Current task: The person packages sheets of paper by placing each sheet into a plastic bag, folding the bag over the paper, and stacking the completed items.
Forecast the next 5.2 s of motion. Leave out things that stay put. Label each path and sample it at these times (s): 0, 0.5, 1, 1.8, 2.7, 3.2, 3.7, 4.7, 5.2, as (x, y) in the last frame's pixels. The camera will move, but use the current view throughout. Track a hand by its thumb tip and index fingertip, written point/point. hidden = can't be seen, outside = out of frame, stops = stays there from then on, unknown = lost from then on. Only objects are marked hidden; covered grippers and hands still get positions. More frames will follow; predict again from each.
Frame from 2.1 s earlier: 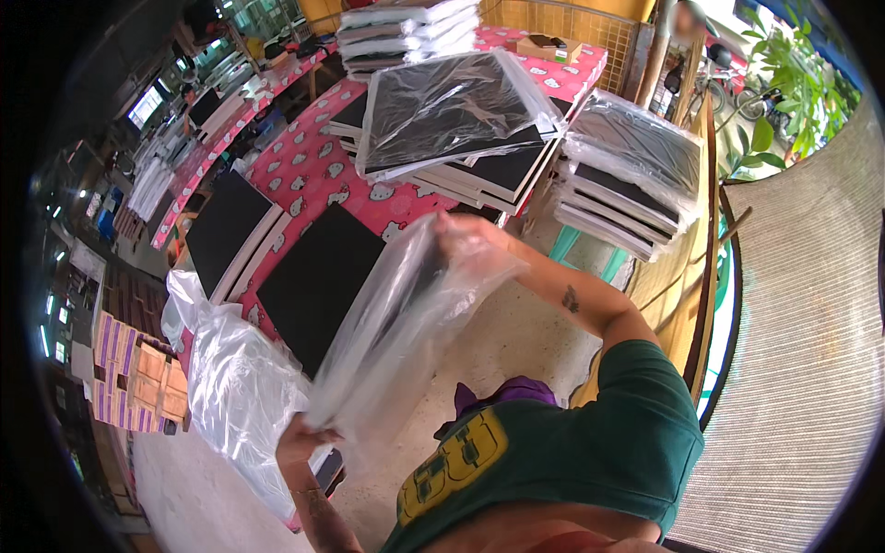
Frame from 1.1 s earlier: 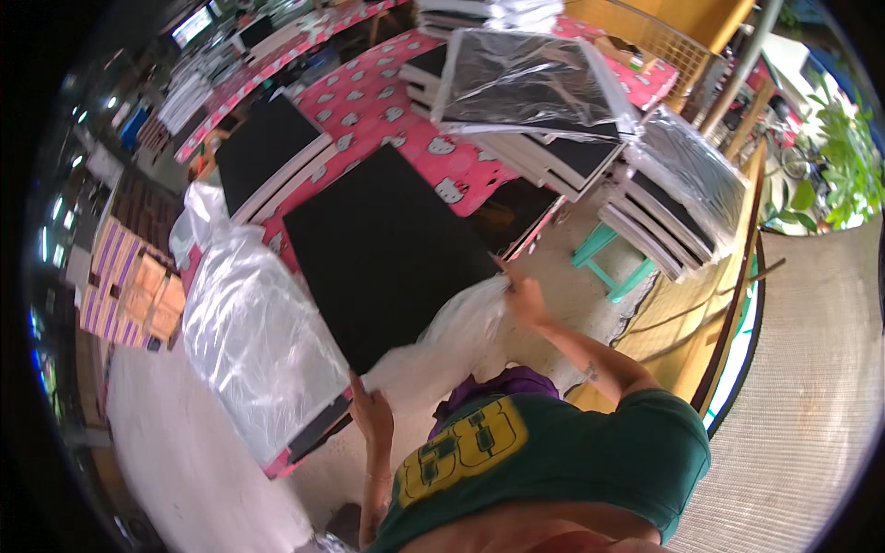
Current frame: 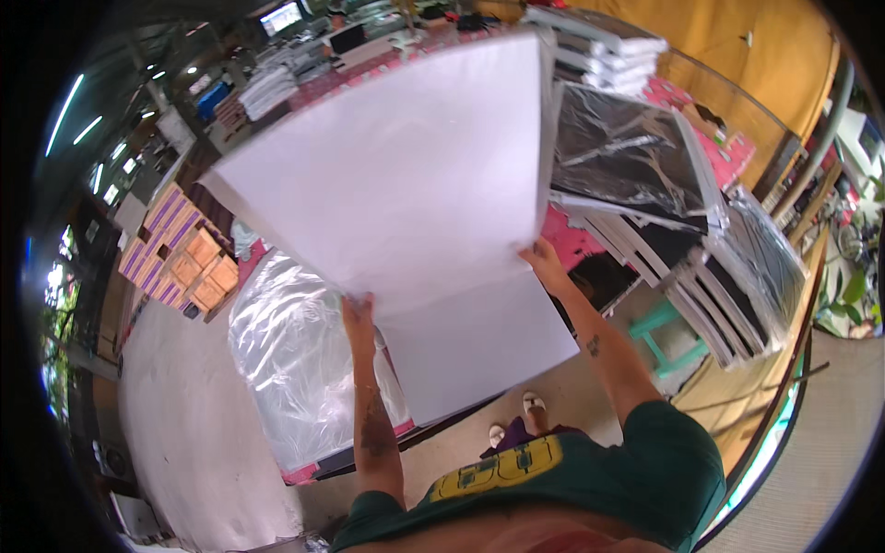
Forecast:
black and white paper sheets: (408, 173) (629, 131) (620, 163) (627, 187) stops
clear plastic bag: (408, 159) (623, 115) (627, 155) (631, 162) stops
clear plastic bag: hidden hidden hidden (373, 366) (407, 350) (425, 387) (424, 292) (432, 419) (489, 420)
left hand: (366, 297)/(357, 287) (521, 170)/(523, 173) (394, 292)/(381, 274) (332, 350)/(342, 358) (376, 309)/(378, 313) (400, 319)/(379, 285) (331, 300)/(330, 285) (355, 408)/(358, 388) (380, 415)/(399, 403)
right hand: (529, 246)/(525, 237) (696, 170)/(701, 165) (680, 213)/(691, 195) (431, 297)/(426, 284) (463, 306)/(459, 311) (468, 322)/(454, 316) (559, 227)/(548, 205) (597, 357)/(573, 338) (598, 329)/(587, 340)

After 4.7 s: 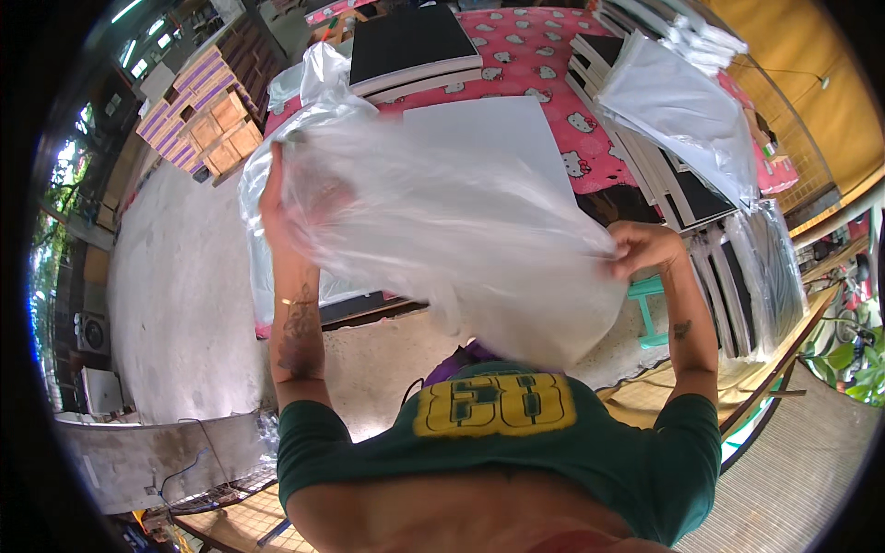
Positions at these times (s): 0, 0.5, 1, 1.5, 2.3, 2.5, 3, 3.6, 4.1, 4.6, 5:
black and white paper sheets: (491, 145) (491, 145) (491, 145) (495, 191) (506, 64) (503, 53) (677, 111) stops
clear plastic bag: (463, 235) (511, 267) (500, 301) (500, 275) (507, 62) (501, 52) (679, 105) (685, 109) stops
clear plastic bag: hidden hidden hidden hidden hidden hidden hidden hidden (410, 212) (563, 188) (490, 186)
clear plastic bag: hidden hidden hidden hidden hidden hidden hidden hidden (346, 247) (166, 212) (307, 206)
left hand: (374, 225)/(382, 211) (391, 252)/(413, 247) (406, 293)/(407, 282) (400, 290)/(393, 263) (403, 158)/(408, 161) (430, 149)/(423, 149) (581, 95)/(578, 96) (324, 234)/(322, 237) (339, 210)/(342, 216) (270, 198)/(265, 197) (383, 175)/(391, 179)
right hand: (619, 256)/(599, 235) (625, 234)/(610, 243) (593, 297)/(587, 279) (608, 266)/(610, 237) (586, 164)/(580, 161) (592, 153)/(597, 149) (741, 170)/(740, 173) (552, 178)/(550, 170) (463, 196)/(453, 187) (615, 164)/(608, 155) (563, 174)/(546, 171)

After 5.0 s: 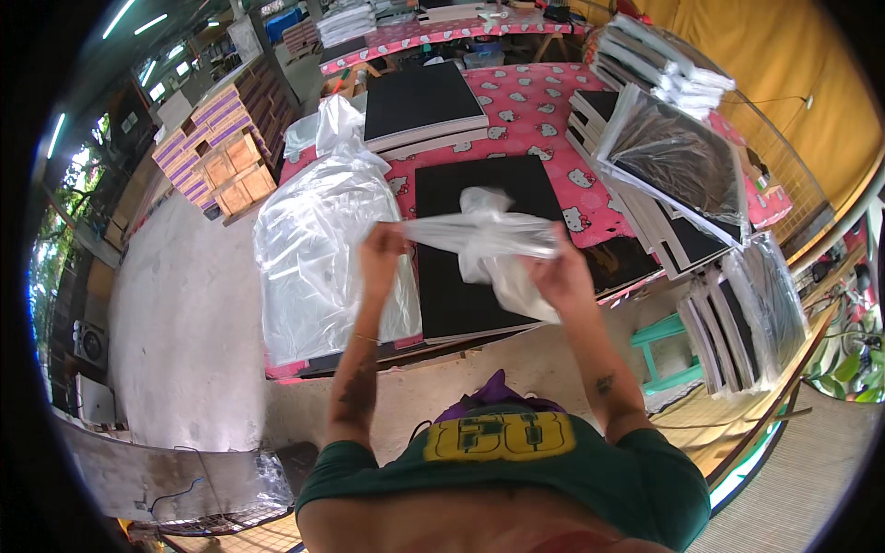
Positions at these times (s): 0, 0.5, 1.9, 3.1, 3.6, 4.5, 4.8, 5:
clear plastic bag: (498, 242) (474, 215) (501, 260) (566, 294) (522, 318) (549, 333) (508, 320) (521, 325)
left hand: (397, 229)/(404, 233) (435, 227)/(429, 212) (392, 239)/(384, 226) (434, 337)/(427, 325) (394, 258)/(420, 276) (413, 352)/(421, 355) (371, 335)/(385, 313) (395, 341)/(409, 323)
right hand: (565, 229)/(549, 227) (552, 206)/(538, 203) (594, 238)/(586, 206) (668, 240)/(643, 232) (638, 285)/(614, 283) (628, 288)/(612, 289) (606, 334)/(595, 321) (603, 327)/(590, 314)

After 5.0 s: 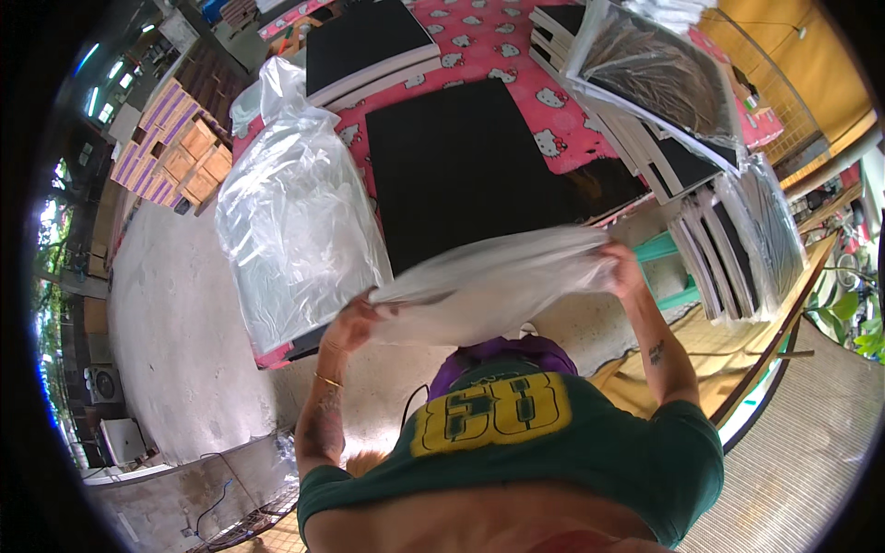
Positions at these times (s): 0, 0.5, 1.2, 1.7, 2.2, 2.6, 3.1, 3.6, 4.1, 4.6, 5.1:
black and white paper sheets: (463, 173) (461, 177) (448, 138) (413, 67) (640, 38) (652, 83) (660, 78) stops
clear plastic bag: (491, 288) (491, 289) (457, 168) (413, 61) (641, 30) (655, 87) (663, 74) stops
clear plastic bag: (304, 242) (304, 242) (304, 242) (304, 242) (304, 242) (304, 242) (368, 203) (384, 205) (423, 171) (539, 208) (482, 254)
left hand: (366, 311)/(377, 288) (397, 301)/(395, 295) (221, 209)/(229, 181) (334, 205)/(334, 197) (539, 50)/(541, 57) (432, 125)/(429, 125) (358, 207)/(346, 209) (292, 202)/(292, 183) (309, 119)/(343, 124) (379, 218)/(395, 212) (344, 259)/(367, 253)
right hand: (591, 264)/(574, 249) (588, 264)/(590, 241) (686, 107)/(660, 74) (535, 144)/(531, 137) (715, 94)/(714, 93) (721, 120)/(728, 125) (405, 196)/(395, 185) (452, 152)/(438, 145) (545, 137)/(528, 125) (658, 133)/(614, 114) (613, 244)/(598, 247)

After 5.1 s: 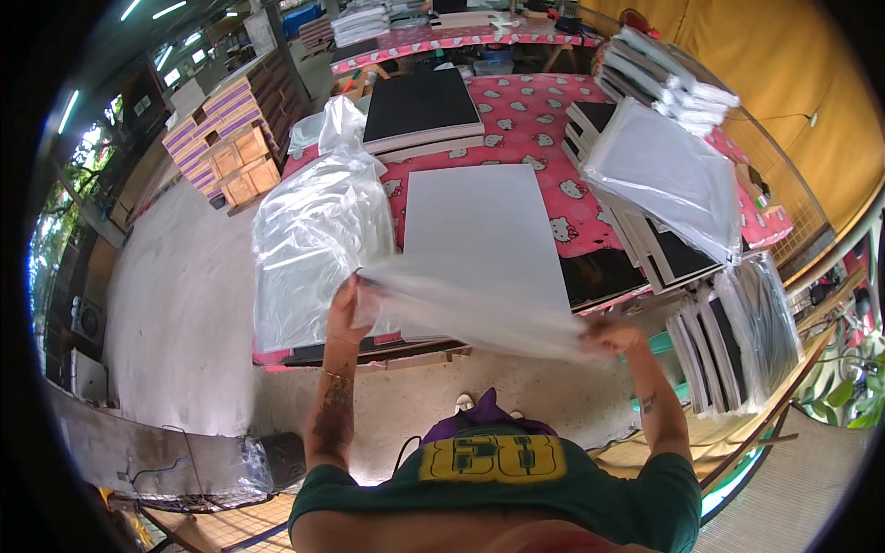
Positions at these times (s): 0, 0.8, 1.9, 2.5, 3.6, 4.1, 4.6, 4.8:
clear plastic bag: (477, 315) (478, 336) (497, 113) (669, 168) (642, 164) stops
black and white paper sheets: (480, 242) (461, 239) (507, 117) (664, 179) (638, 181) stops
clear plastic bag: hidden hidden hidden hidden (419, 278) (435, 292) (507, 277) (477, 294)
clear plastic bag: hidden hidden hidden hidden (349, 307) (385, 307) (463, 336) (437, 342)
left hand: (360, 291)/(379, 290) (389, 337)/(387, 330) (427, 189)/(424, 182) (497, 191)/(497, 188) (382, 277)/(377, 273) (379, 281)/(377, 283) (258, 248)/(262, 248) (423, 289)/(411, 256)
right hand: (595, 320)/(581, 323) (575, 327)/(582, 303) (592, 189)/(596, 188) (720, 217)/(719, 220) (467, 261)/(458, 260) (501, 289)/(482, 290) (600, 255)/(583, 253) (525, 275)/(516, 277)

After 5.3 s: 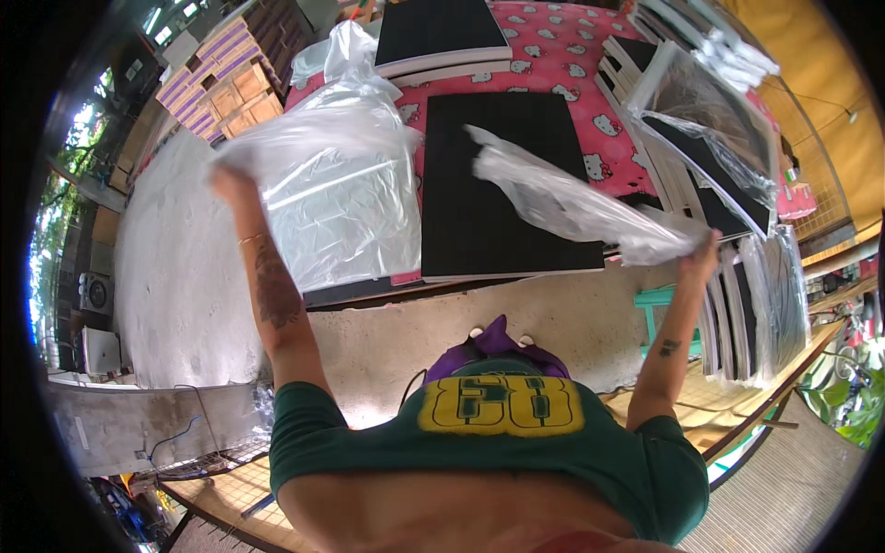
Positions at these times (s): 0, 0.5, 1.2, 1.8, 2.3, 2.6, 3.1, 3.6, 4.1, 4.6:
black and white paper sheets: (501, 187) (501, 187) (501, 187) (501, 187) (501, 187) (501, 187) (501, 187) (529, 169) (509, 71) (535, 68)
clear plastic bag: (581, 205) (501, 208) (500, 248) (521, 213) (466, 252) (515, 237) (501, 267) (518, 282) (516, 39) (538, 53)
clear plastic bag: (318, 138) (321, 198) stops
left hand: (252, 156)/(256, 154) (482, 200)/(482, 201) (483, 214)/(483, 198) (366, 176)/(383, 174) (342, 177)/(362, 177) (380, 222)/(398, 231) (370, 242)/(379, 242) (430, 278)/(424, 261) (330, 73)/(333, 64) (402, 53)/(396, 44)
right hand: (714, 229)/(703, 222) (533, 204)/(527, 197) (545, 241)/(540, 221) (674, 208)/(652, 199) (615, 250)/(599, 248) (624, 239)/(602, 229) (613, 291)/(601, 281) (605, 282)/(615, 256) (691, 101)/(680, 84) (667, 89)/(657, 88)

